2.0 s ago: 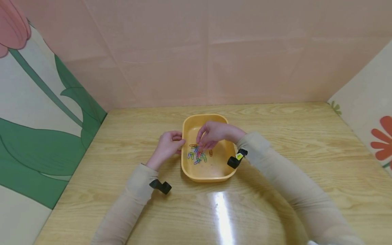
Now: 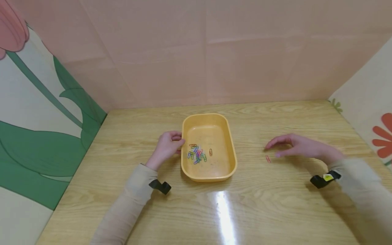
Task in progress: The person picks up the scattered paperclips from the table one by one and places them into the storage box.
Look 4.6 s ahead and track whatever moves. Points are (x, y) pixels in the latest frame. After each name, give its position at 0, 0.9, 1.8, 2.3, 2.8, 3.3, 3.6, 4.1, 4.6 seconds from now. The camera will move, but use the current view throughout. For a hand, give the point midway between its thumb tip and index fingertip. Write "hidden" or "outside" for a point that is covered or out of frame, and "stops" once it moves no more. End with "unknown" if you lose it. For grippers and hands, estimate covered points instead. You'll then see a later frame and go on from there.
red paperclip: (268, 159) (268, 159) (266, 157) (266, 157) (267, 156) (268, 156) (267, 155) (253, 139) (219, 133)

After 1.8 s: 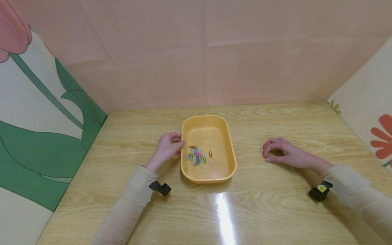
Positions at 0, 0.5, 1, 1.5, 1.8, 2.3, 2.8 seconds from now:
red paperclip: (265, 158) (266, 158) (267, 157) (268, 157) (267, 156) (253, 140) (219, 134)
right hand: (274, 159) (275, 159) (275, 158) (277, 159) (276, 157) (263, 134) (231, 127)

